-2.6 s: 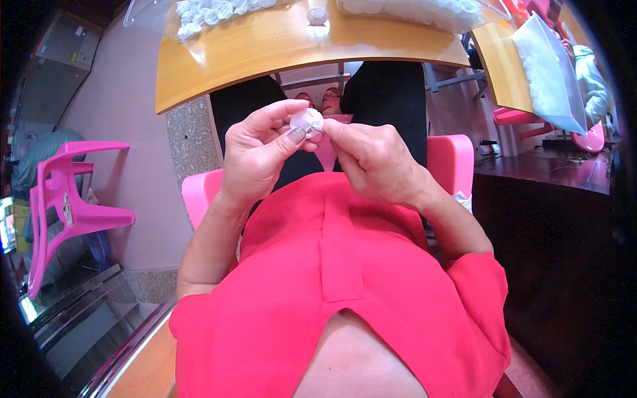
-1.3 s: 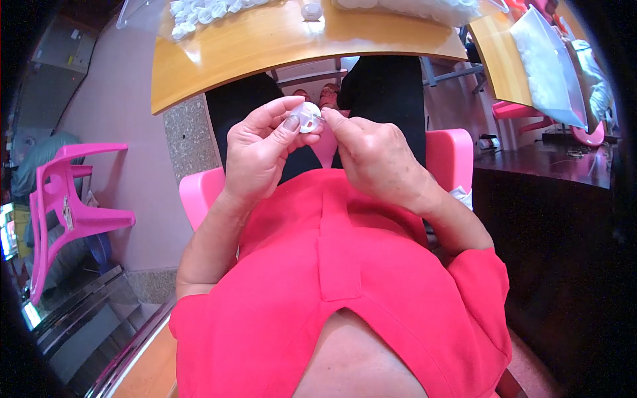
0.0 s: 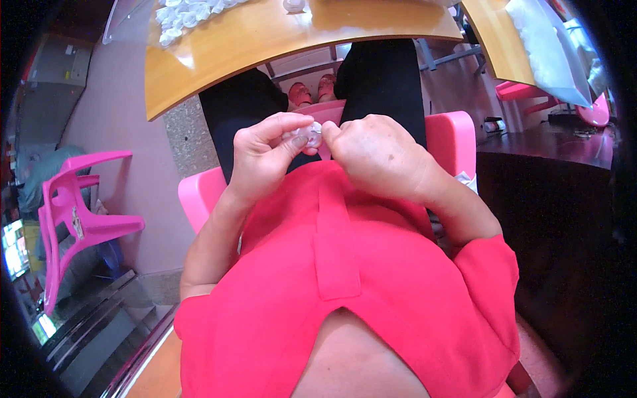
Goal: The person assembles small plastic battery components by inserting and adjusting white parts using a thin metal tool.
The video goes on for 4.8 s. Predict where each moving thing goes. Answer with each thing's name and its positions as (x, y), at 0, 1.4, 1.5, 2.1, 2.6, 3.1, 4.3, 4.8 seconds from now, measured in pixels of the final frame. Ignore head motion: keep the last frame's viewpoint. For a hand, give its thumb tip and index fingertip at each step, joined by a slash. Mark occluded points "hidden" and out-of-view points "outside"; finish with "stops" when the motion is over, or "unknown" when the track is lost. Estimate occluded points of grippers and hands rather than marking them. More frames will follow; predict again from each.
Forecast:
small round white plastic part: (309, 135) (289, 112) (289, 112) (292, 114) (297, 122) (300, 117) stops
thin metal tool: hidden (304, 115) (304, 114) (303, 116) (307, 125) (314, 122) (308, 122) (304, 121)
left hand: (306, 138)/(311, 121) (281, 119)/(288, 93) (282, 119)/(286, 93) (289, 125)/(290, 96) (302, 130)/(302, 109) (295, 124)/(300, 103) (294, 131)/(295, 102) (299, 126)/(296, 104)
right hand: (344, 156)/(336, 140) (324, 130)/(313, 135) (323, 129)/(310, 135) (320, 132)/(309, 135) (329, 146)/(329, 136) (344, 140)/(337, 128) (335, 142)/(329, 130) (324, 136)/(329, 126)

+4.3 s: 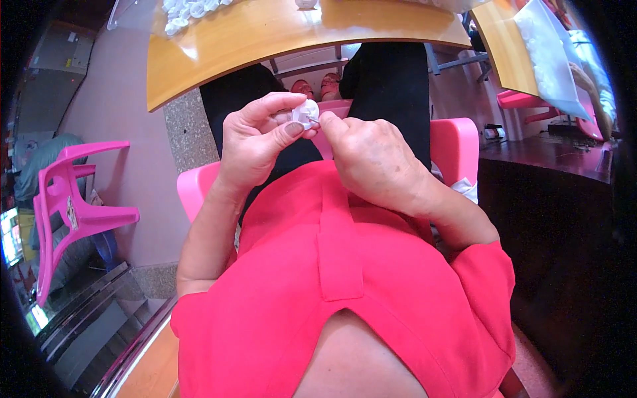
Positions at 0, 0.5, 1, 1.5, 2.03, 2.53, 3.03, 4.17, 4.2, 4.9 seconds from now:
small round white plastic part: (306, 114) (304, 111) (312, 115) (293, 124) (302, 131) (304, 132) (312, 134) (303, 127) (302, 126) hidden
thin metal tool: (316, 120) (311, 118) (313, 122) (315, 127) (309, 136) (311, 138) hidden (317, 132) (316, 131) (331, 110)
left hand: (302, 128)/(304, 99) (307, 124)/(304, 101) (311, 121)/(312, 103) (277, 112)/(301, 101) (288, 117)/(311, 112) (293, 119)/(313, 114) (306, 127)/(319, 122) (284, 117)/(303, 107) (284, 117)/(303, 107) outside
right hand: (341, 142)/(337, 130) (330, 135)/(336, 125) (332, 139)/(337, 123) (357, 149)/(335, 120) (340, 153)/(331, 128) (342, 155)/(336, 128) (342, 155)/(340, 143) (354, 147)/(349, 140) (354, 146)/(349, 140) (362, 134)/(364, 129)

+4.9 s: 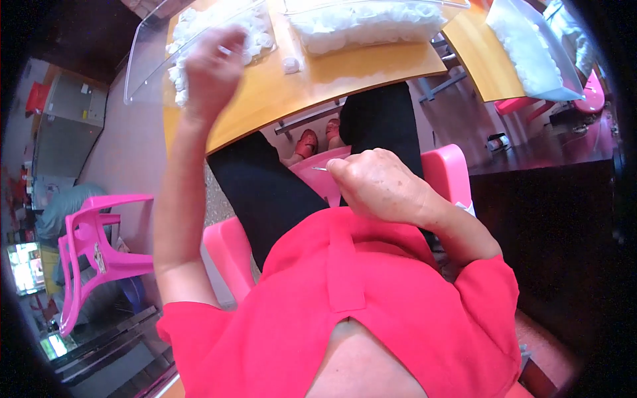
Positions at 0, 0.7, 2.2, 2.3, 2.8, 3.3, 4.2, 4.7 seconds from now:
small round white plastic part: (291, 66) (314, 137) (302, 185) (303, 180) (293, 175) (300, 179) (297, 172) (301, 179)
thin metal tool: (320, 169) (324, 124) (298, 175) (301, 174) (301, 184) (306, 187) (304, 176) (305, 179)
left hand: (240, 42)/(235, 30) (298, 134)/(300, 129) (276, 193)/(287, 172) (277, 192)/(287, 170) (267, 186)/(275, 162) (275, 188)/(283, 167) (277, 184)/(282, 163) (284, 189)/(289, 169)
right hand: (349, 185)/(351, 181) (326, 148)/(324, 142) (320, 192)/(303, 187) (323, 187)/(306, 181) (327, 191)/(299, 177) (323, 194)/(300, 182) (328, 187)/(310, 172) (330, 193)/(319, 182)

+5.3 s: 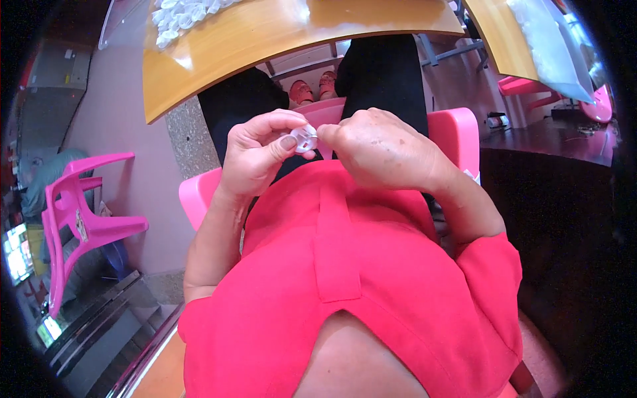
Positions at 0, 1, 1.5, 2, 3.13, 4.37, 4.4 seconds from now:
small round white plastic part: (304, 138) (304, 134) (301, 133) (285, 117) (302, 128) stops
thin metal tool: (315, 135) (313, 133) (311, 130) (301, 119) hidden (305, 135) (305, 135)
left hand: (294, 139)/(304, 122) (295, 134)/(301, 118) (291, 131)/(303, 112) (275, 122)/(283, 98) (305, 132)/(307, 116) (286, 128)/(301, 114) (287, 128)/(301, 115)
right hand: (351, 154)/(338, 145) (338, 150)/(338, 139) (338, 142)/(331, 142) (317, 131)/(309, 135) (329, 148)/(333, 140) (338, 151)/(330, 136) (338, 151)/(331, 136)

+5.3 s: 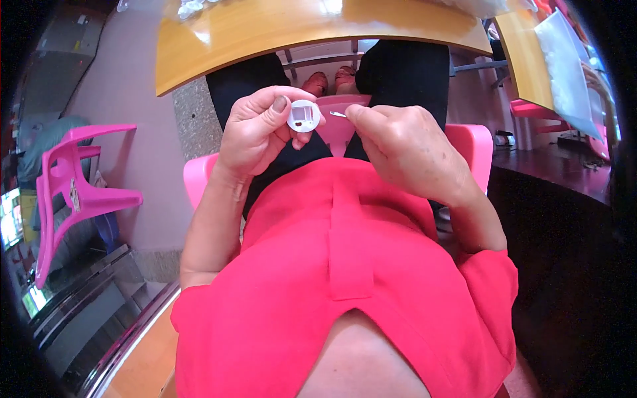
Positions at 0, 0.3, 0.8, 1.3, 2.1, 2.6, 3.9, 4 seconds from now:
small round white plastic part: (304, 115) (297, 123) (297, 117) outside hidden hidden hidden hidden
thin metal tool: (338, 114) (335, 121) (329, 120) (340, 104) (336, 101) (333, 108) stops
right hand: (368, 131)/(357, 118) (364, 137)/(353, 121) (360, 135)/(348, 119) (360, 121)/(362, 118) (353, 122)/(354, 114) (351, 127)/(351, 120) (357, 126)/(356, 118) (357, 126)/(356, 119)

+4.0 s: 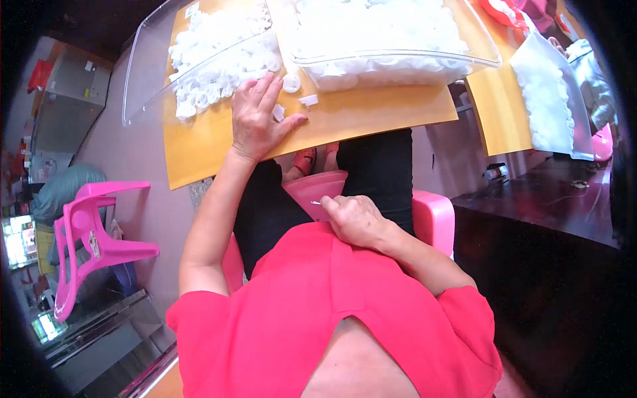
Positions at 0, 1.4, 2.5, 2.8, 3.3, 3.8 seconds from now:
thin metal tool: (317, 203) (329, 187) (296, 227) (302, 230) (293, 236) (290, 236)
small round white plastic part: hidden (252, 125) (283, 241) (275, 233) (278, 236) (280, 235)
left hand: (303, 118)/(281, 82) (260, 136)/(253, 129) (280, 254)/(281, 221) (278, 247)/(276, 216) (279, 249)/(280, 221) (279, 247)/(282, 219)
right hand: (334, 215)/(333, 208) (338, 198)/(333, 188) (291, 242)/(285, 236) (315, 244)/(300, 230) (311, 250)/(297, 237) (309, 250)/(295, 245)

